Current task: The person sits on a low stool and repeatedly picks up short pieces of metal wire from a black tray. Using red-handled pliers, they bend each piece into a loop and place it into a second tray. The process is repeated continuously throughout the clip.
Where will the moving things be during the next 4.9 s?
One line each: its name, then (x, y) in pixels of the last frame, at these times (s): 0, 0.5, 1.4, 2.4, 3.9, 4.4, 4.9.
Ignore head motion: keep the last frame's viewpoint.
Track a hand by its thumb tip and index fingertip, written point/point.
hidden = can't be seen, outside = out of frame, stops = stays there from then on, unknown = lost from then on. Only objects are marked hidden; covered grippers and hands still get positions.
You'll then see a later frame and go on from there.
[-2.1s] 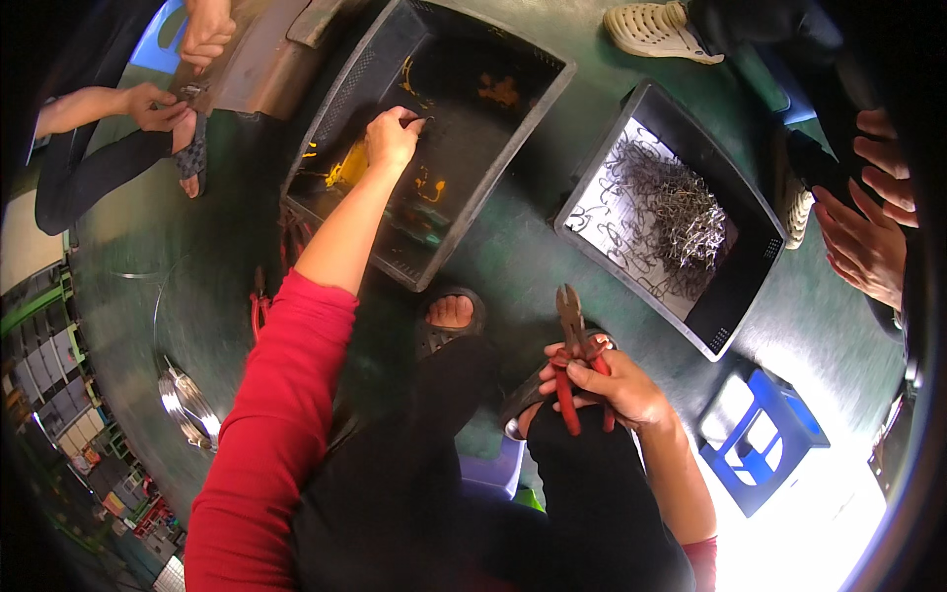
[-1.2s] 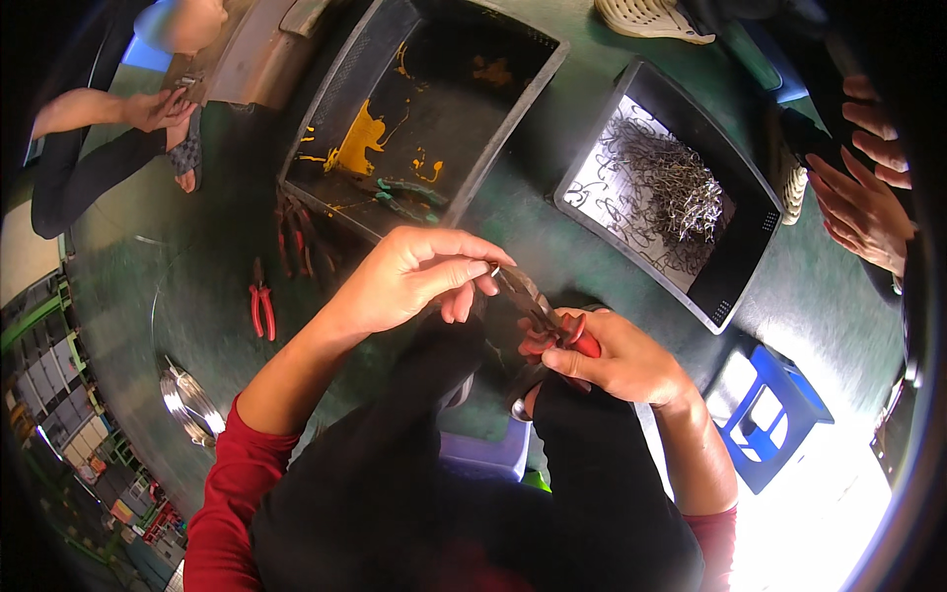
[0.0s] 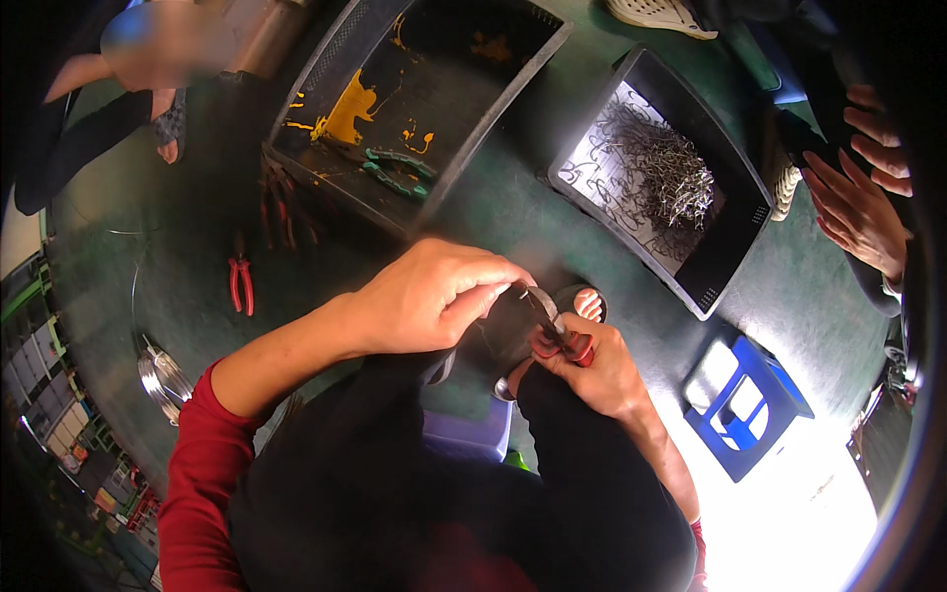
red-handled pliers: (556, 330) (564, 321) (569, 296) (549, 309) (557, 308) (554, 307) (559, 292)
short bent wire piece: (524, 290) (531, 283) (502, 231) (497, 231) (518, 269) (516, 268) (509, 238)
left hand: (491, 295)/(518, 282) (506, 284)/(529, 278) (490, 237)/(503, 239) (458, 201)/(476, 191) (495, 275)/(520, 267) (494, 275)/(519, 264) (490, 246)/(508, 239)
right hand: (544, 361)/(539, 334) (549, 346)/(548, 321) (561, 326)/(558, 290) (530, 342)/(518, 326) (536, 337)/(546, 324) (541, 333)/(546, 310) (553, 319)/(552, 288)

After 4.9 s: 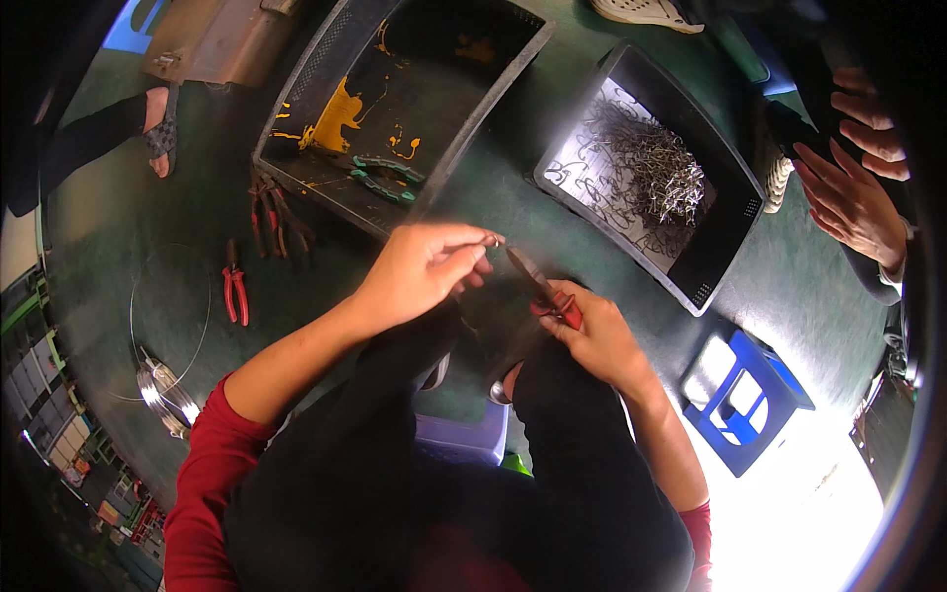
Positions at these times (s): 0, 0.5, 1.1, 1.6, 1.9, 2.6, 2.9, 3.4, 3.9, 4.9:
red-handled pliers: (549, 293) (563, 304) (531, 318) (557, 295) (554, 293) (555, 291) (560, 291) (563, 293) (563, 298) (549, 302)
short bent wire piece: hidden hidden hidden hidden hidden hidden hidden (420, 79) (420, 80) (489, 235)
left hand: (477, 250)/(496, 243) (485, 220)/(506, 217) (456, 298)/(436, 315) (417, 296)/(409, 311) (406, 283)/(393, 304) (422, 270)/(412, 279) (441, 250)/(440, 251) (387, 106)/(387, 98) (423, 90)/(416, 83) (474, 229)/(491, 237)
right hand: (544, 321)/(542, 290) (561, 330)/(561, 307) (542, 339)/(539, 322) (548, 318)/(549, 308) (547, 315)/(547, 306) (545, 314)/(546, 307) (549, 316)/(547, 302) (555, 314)/(551, 300) (553, 317)/(551, 302) (542, 343)/(538, 310)

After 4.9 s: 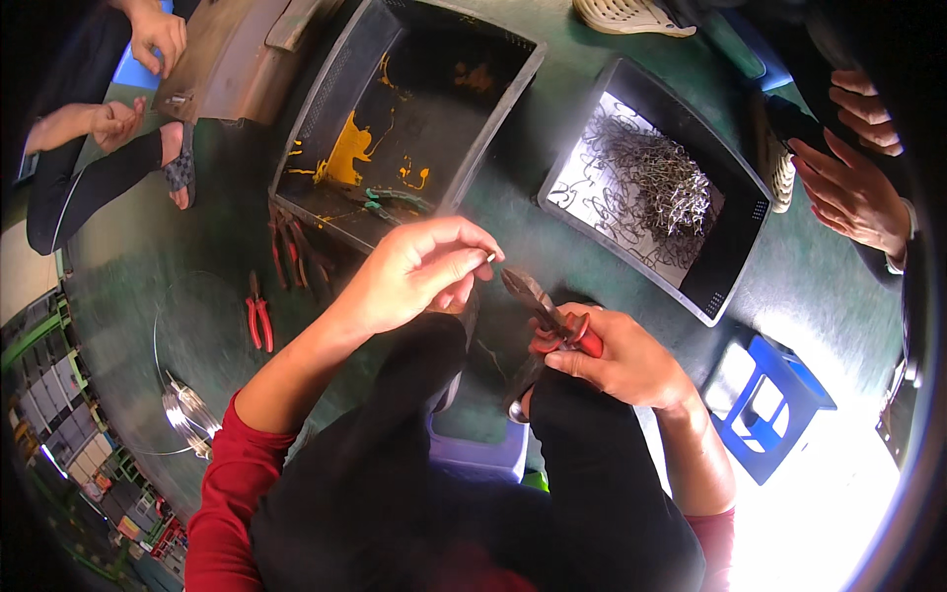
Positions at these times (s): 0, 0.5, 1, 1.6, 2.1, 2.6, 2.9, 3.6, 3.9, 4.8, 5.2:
red-handled pliers: (555, 318) (551, 317) (555, 323) (567, 332) (568, 329) (568, 320) (562, 317) (572, 309) (557, 340) (561, 326) (567, 320)
short bent wire piece: (491, 258) (499, 273) (507, 283) (525, 301) (525, 301) (522, 291) (513, 288) (513, 277) (484, 236) (500, 262) (512, 277)
left hand: (478, 252)/(495, 258) (483, 269)/(507, 265) (489, 279)/(514, 276) (490, 297)/(519, 295) (495, 301)/(514, 299) (495, 298)/(508, 300) (488, 296)/(498, 303) (496, 284)/(506, 286) (475, 237)/(493, 235) (478, 252)/(498, 246) (491, 276)/(509, 281)
right hand: (549, 358)/(545, 326) (546, 361)/(539, 333) (546, 367)/(537, 343) (553, 371)/(552, 346) (553, 359)/(556, 339) (560, 348)/(562, 327) (563, 345)/(559, 318) (573, 334)/(567, 305) (543, 373)/(525, 353) (546, 359)/(541, 341) (551, 354)/(543, 329)

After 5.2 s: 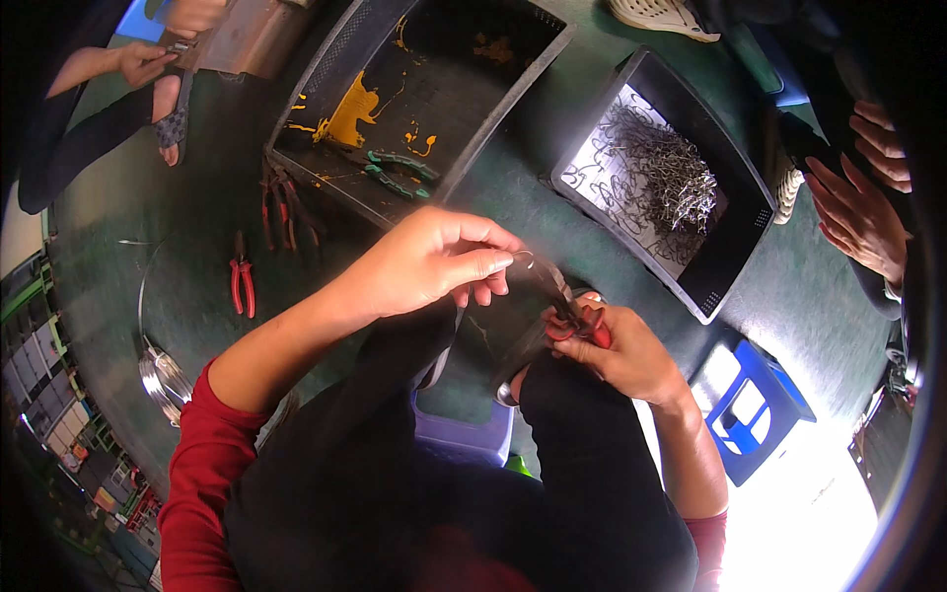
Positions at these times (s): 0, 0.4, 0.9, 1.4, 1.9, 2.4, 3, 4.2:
red-handled pliers: (573, 308) (569, 310) (571, 307) (573, 297) (589, 298) (577, 310) (551, 308) (582, 301)
short bent wire piece: (524, 259) (528, 263) (529, 268) (530, 253) (508, 235) (581, 196) hidden hidden
left hand: (505, 255)/(521, 262) (504, 256)/(526, 260) (508, 278)/(526, 274) (511, 270)/(533, 258) (504, 235)/(520, 233) (570, 199)/(584, 191) (456, 299)/(454, 312) (455, 279)/(457, 291)
right hand: (555, 341)/(546, 316) (556, 345)/(547, 320) (556, 337)/(562, 315) (564, 316)/(564, 295) (576, 319)/(576, 300) (571, 331)/(574, 314) (557, 335)/(561, 318) (574, 321)/(578, 311)

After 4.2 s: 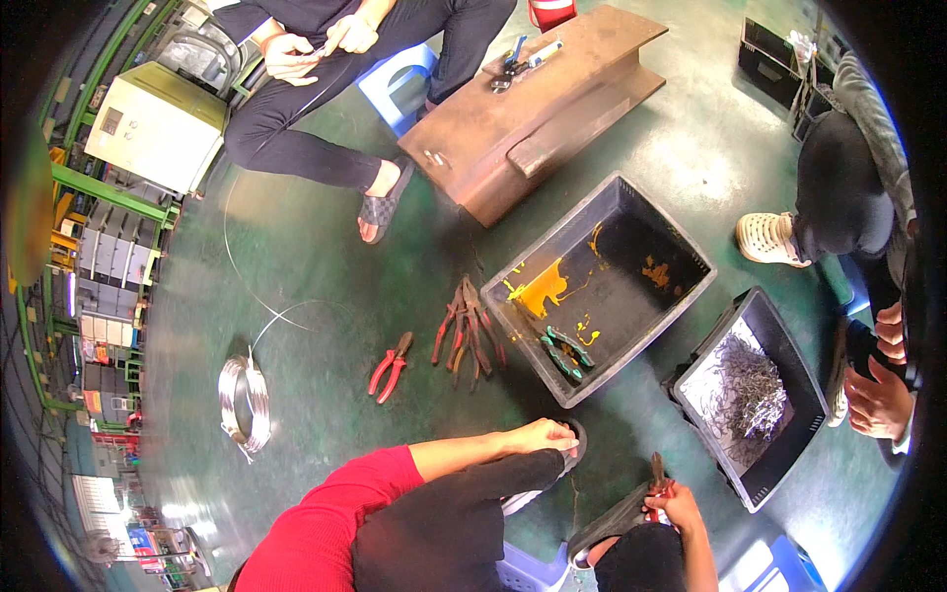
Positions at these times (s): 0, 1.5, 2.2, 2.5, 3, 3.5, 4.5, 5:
red-handled pliers: (658, 487) hidden hidden hidden hidden hidden (650, 495) (639, 488)
left hand: (577, 444)/(571, 454) (594, 474)/(599, 483) (634, 504)/(631, 525) (632, 508)/(631, 521) (599, 466)/(598, 483) (551, 494)/(564, 502) (634, 438)/(633, 442) (592, 304)/(594, 301)
right hand: (647, 501)/(652, 494) (643, 464)/(658, 452) (671, 521)/(684, 513) (668, 538)/(682, 529) (649, 535)/(663, 527) (642, 518)/(655, 506) (650, 512)/(648, 493) (637, 504)/(638, 481)

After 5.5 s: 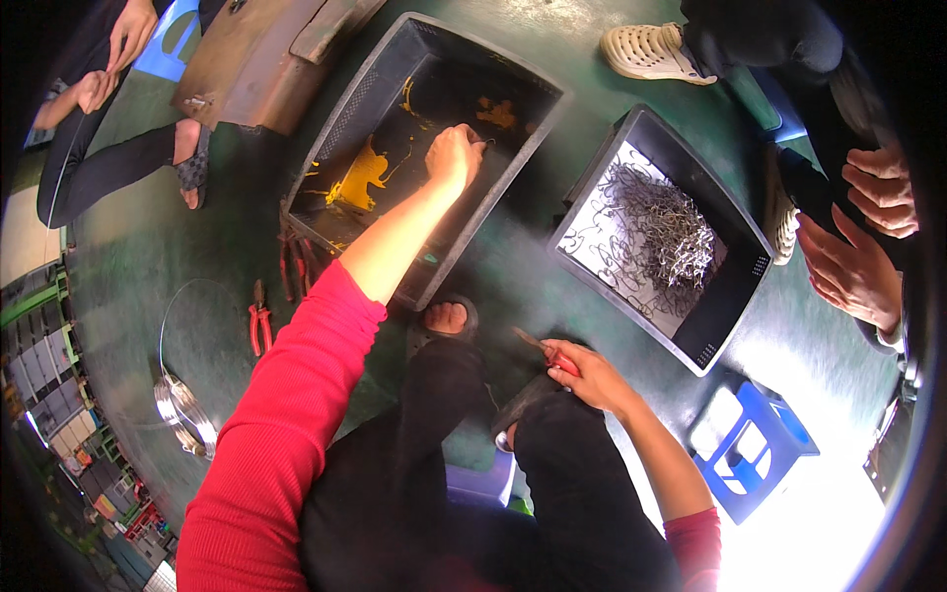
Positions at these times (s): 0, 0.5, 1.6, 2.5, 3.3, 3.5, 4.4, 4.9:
red-handled pliers: (552, 355) (564, 338) (547, 355) (557, 396) (571, 398) (571, 396) (550, 385) (533, 382)
short bent wire piece: (485, 144) (477, 217) (500, 307) (516, 354) (534, 367) (538, 364) (487, 273) (495, 292)
left hand: (482, 145)/(472, 143) (460, 217)/(482, 209) (482, 301)/(507, 301) (488, 350)/(507, 351) (510, 370)/(522, 373) (513, 370)/(525, 372) (488, 273)/(501, 274) (489, 289)/(505, 275)
right hand: (552, 375)/(548, 343) (556, 370)/(558, 329) (541, 396)/(535, 354) (534, 433)/(530, 410) (547, 422)/(549, 405) (549, 416)/(554, 401) (535, 413)/(519, 392) (520, 413)/(492, 405)

